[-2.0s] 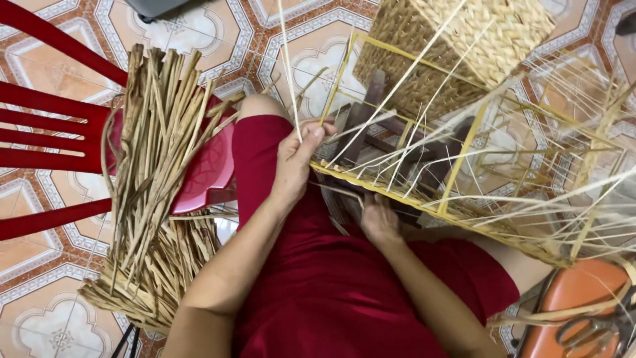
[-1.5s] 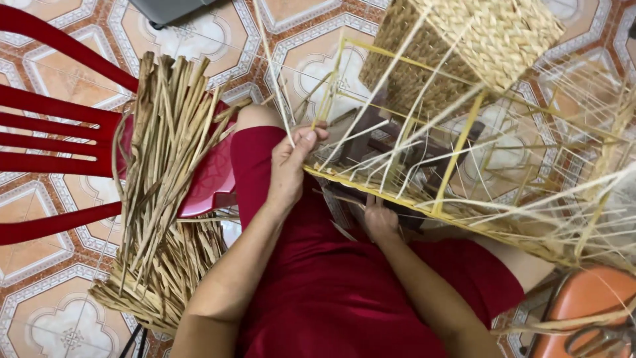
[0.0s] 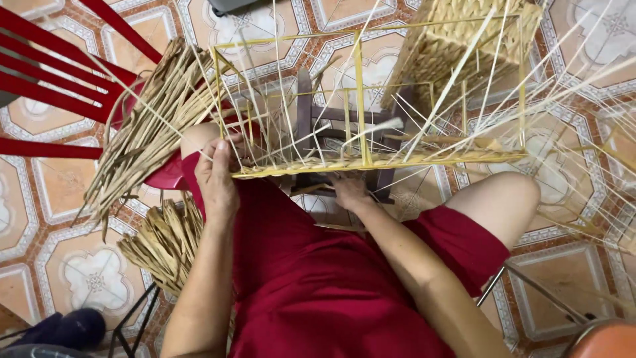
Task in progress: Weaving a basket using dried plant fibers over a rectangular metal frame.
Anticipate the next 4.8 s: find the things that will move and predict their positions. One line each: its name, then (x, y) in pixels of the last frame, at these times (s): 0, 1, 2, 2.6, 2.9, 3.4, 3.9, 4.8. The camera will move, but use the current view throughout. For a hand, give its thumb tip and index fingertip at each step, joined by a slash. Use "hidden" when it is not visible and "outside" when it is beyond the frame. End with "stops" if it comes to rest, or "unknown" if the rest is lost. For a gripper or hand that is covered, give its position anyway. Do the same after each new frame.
yellow rectangular metal basket frame: (368, 104) (335, 116) (355, 105) (337, 98) (328, 94) (345, 97) (352, 99) (321, 89)
flat dried fiber strip: (316, 189) (325, 182) (337, 160) (318, 156) (318, 158) (338, 161) (390, 216) (344, 214)
red plastic chair: (134, 114) (134, 114) (111, 130) (105, 107) stops
dark brown plastic stool: (348, 139) (344, 124) stops
left hand: (222, 144)/(235, 140) (130, 206)/(134, 204) (151, 182)/(156, 182) (174, 155)/(169, 145) (212, 132)/(208, 115) (226, 129)/(234, 116) (226, 131)/(234, 123) (251, 187)/(257, 172)
right hand: (346, 197)/(330, 173) (340, 179)/(336, 153) (352, 161)/(357, 145) (332, 158)/(334, 142) (333, 157)/(333, 137) (355, 160)/(356, 145) (418, 212)/(419, 168) (319, 196)/(318, 198)

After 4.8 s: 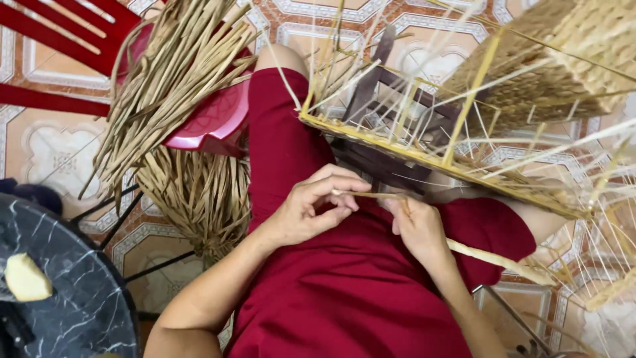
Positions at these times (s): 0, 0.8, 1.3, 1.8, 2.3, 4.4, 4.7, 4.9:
yellow rectangular metal basket frame: (462, 114) (448, 105) (455, 106) (457, 102) (452, 95) (430, 78) (426, 108) (439, 94)
flat dried fiber strip: (437, 237) (399, 208) (365, 203) (348, 185) (398, 199) (300, 22) (330, 66) (302, 57)
left hand: (352, 204)/(362, 189) (301, 123)/(294, 85) (313, 117)/(304, 85) (298, 105)/(306, 83) (293, 94)/(300, 96) (286, 116)/(279, 106) (292, 116)/(292, 104) (290, 116)/(290, 102)
right hand: (388, 202)/(383, 202) (337, 162)/(331, 166) (339, 158)/(332, 168) (327, 134)/(319, 145) (325, 137)/(315, 141) unknown

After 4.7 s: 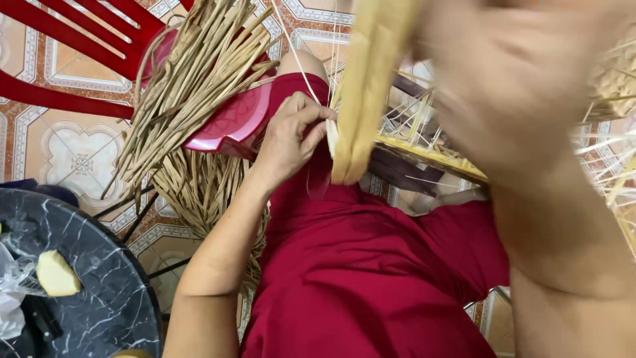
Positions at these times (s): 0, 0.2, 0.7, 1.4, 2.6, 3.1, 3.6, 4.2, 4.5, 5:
yellow rectangular metal basket frame: (467, 129) (483, 116) (480, 117) (483, 114) (481, 117) (481, 116) (483, 111) (491, 108) stops
flat dried fiber strip: (373, 80) (347, 70) (355, 47) (352, 44) (362, 68) (371, 105) (408, 115) (431, 110) (431, 107) (443, 111)
left hand: (328, 126)/(330, 115) (326, 126)/(329, 112) (335, 129)/(334, 115) (334, 127)/(329, 106) (336, 125)/(330, 110) (333, 126)/(327, 111) (325, 123)/(326, 113) (355, 90)/(359, 90) (344, 43)/(335, 35) (332, 55)/(320, 29)

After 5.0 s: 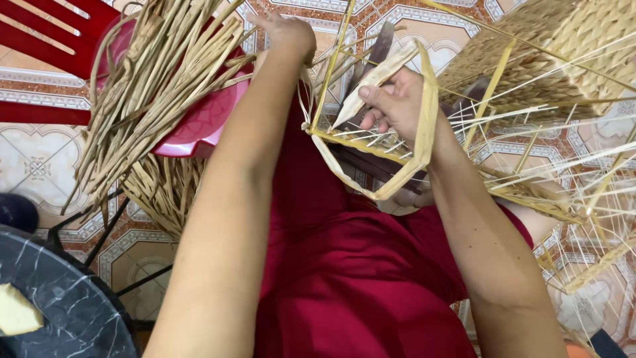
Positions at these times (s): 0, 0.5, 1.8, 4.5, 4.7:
yellow rectangular metal basket frame: (477, 109) (477, 109) (476, 125) stops
flat dried fiber strip: (427, 114) (427, 104) (346, 69) (392, 60) (375, 48)
left hand: (310, 55)/(296, 27) (285, 127)/(284, 105) (324, 130)/(322, 114) (336, 151)/(336, 143) (333, 144)/(338, 142)
right hand: (363, 90)/(367, 85) (362, 87)/(365, 79) (353, 127)/(363, 123) unknown

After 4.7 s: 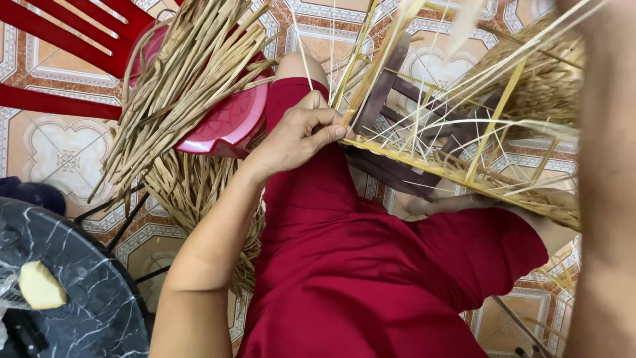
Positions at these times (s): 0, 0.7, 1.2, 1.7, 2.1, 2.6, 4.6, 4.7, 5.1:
yellow rectangular metal basket frame: (487, 124) (495, 124) (493, 123) (490, 132) (497, 128) (498, 128) (470, 113) stops
flat dried fiber strip: (393, 40) (387, 50) (378, 56) (390, 55) (382, 55) (357, 250) (386, 17) (383, 15) (372, 53)
left hand: (346, 133)/(351, 132) (348, 145)/(341, 127) (343, 144)/(341, 132) (348, 129)/(341, 129) (345, 127)/(337, 130) (349, 126)/(344, 125) (330, 108)/(329, 109) (329, 108)/(327, 108) (336, 133)/(342, 109)
right hand: outside/(456, 1) (399, 48)/(389, 56) (386, 77)/(380, 87) unknown

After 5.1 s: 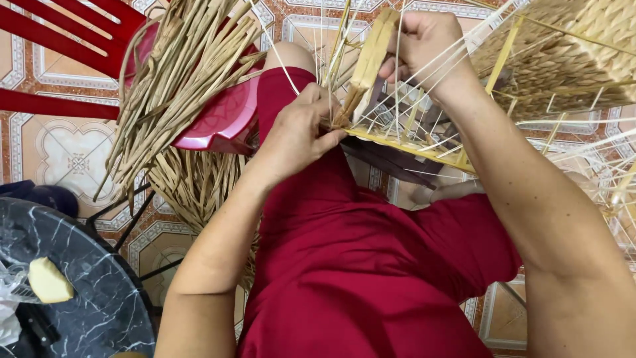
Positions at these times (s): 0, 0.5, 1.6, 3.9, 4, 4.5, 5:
yellow rectangular metal basket frame: (482, 104) (481, 105) (491, 116) (478, 103) (475, 102) (483, 104) (482, 105)
flat dried fiber strip: (376, 48) (369, 65) (364, 69) (393, 35) (395, 36) (390, 47) (383, 53)
left hand: (343, 135)/(347, 110) (341, 136)/(334, 109) (344, 121)/(335, 125) (351, 121)/(345, 121) (349, 122)/(343, 121) (353, 137)/(348, 120) (346, 138)/(348, 114)
right hand: (386, 35)/(376, 37) (380, 42)/(369, 52) (343, 152)/(343, 145) unknown

